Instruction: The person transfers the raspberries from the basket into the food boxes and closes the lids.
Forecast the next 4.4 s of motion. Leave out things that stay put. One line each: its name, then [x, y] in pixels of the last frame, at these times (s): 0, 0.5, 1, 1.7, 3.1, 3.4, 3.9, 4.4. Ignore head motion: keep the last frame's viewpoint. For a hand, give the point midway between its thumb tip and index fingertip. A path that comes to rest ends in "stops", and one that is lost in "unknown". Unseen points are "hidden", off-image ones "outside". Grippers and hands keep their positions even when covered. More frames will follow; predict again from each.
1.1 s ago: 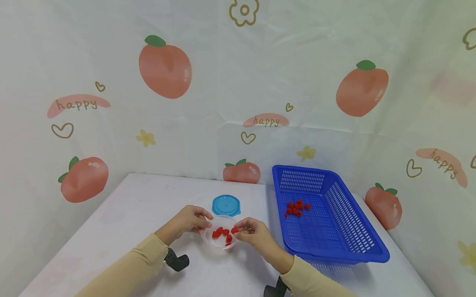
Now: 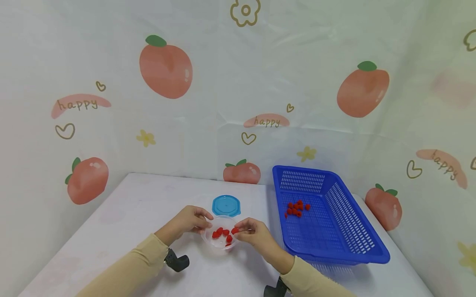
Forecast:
right hand: [232, 233] [233, 234] [234, 231] [268, 195] [310, 202] [310, 205] [308, 211] [309, 213]

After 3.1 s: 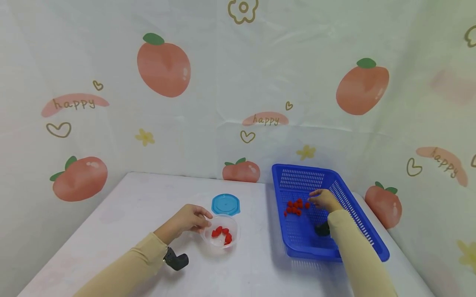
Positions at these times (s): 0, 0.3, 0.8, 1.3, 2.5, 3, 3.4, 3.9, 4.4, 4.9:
red raspberry: [306, 206] [306, 206] [307, 206] [308, 208] [306, 181] [296, 174] [284, 182] [264, 195] [239, 219] [235, 228]
right hand: [310, 200] [309, 204] [307, 209] [308, 212] [303, 183] [295, 175] [282, 182] [263, 196] [236, 221] [231, 231]

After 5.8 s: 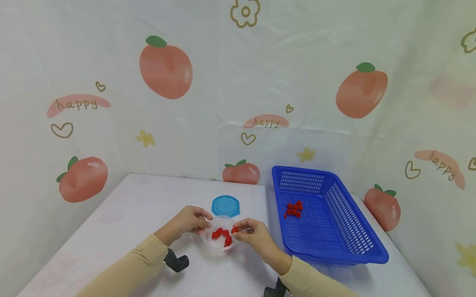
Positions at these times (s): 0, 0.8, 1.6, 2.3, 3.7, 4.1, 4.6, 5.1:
red raspberry: [234, 230] [234, 230] [234, 231] [227, 244] stops
right hand: [230, 233] [230, 233] [230, 234] [230, 234] [244, 212] [272, 178] [294, 169] [297, 197]

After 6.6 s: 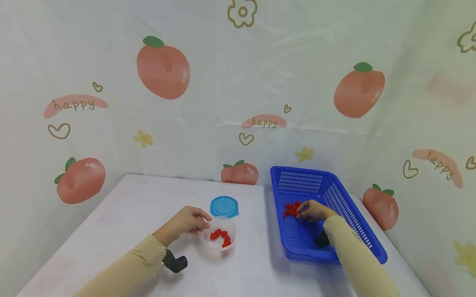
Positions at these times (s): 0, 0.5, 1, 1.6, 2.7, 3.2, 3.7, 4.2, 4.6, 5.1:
red raspberry: [297, 214] [297, 213] [296, 198] [300, 181] [253, 210] [235, 224] [230, 230] [229, 232] [229, 232] hidden
right hand: [298, 218] [298, 217] [295, 201] [297, 183] [249, 213] [231, 227] [227, 233] stops

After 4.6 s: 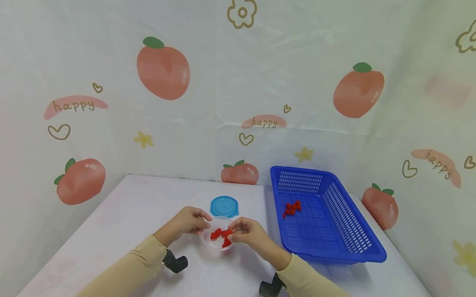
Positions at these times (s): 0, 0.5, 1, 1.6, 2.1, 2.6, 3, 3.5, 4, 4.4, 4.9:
right hand: [226, 235] [227, 234] [226, 235] [232, 228] [273, 180] [294, 173] [299, 193] [300, 206] [300, 211] [300, 213] [299, 208]

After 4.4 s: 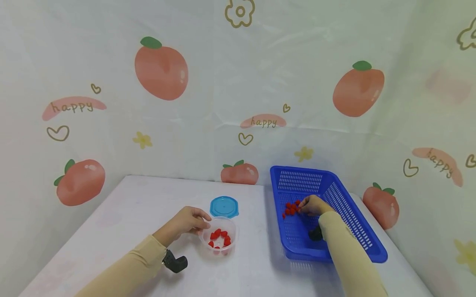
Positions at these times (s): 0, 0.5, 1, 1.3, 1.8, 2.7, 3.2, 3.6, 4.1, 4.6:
red raspberry: [299, 209] [299, 203] [299, 187] [300, 175] [292, 172] [243, 212] [233, 230] [228, 235] hidden hidden
right hand: [300, 213] [300, 208] [297, 188] [299, 177] [293, 173] [240, 215] [229, 232] stops

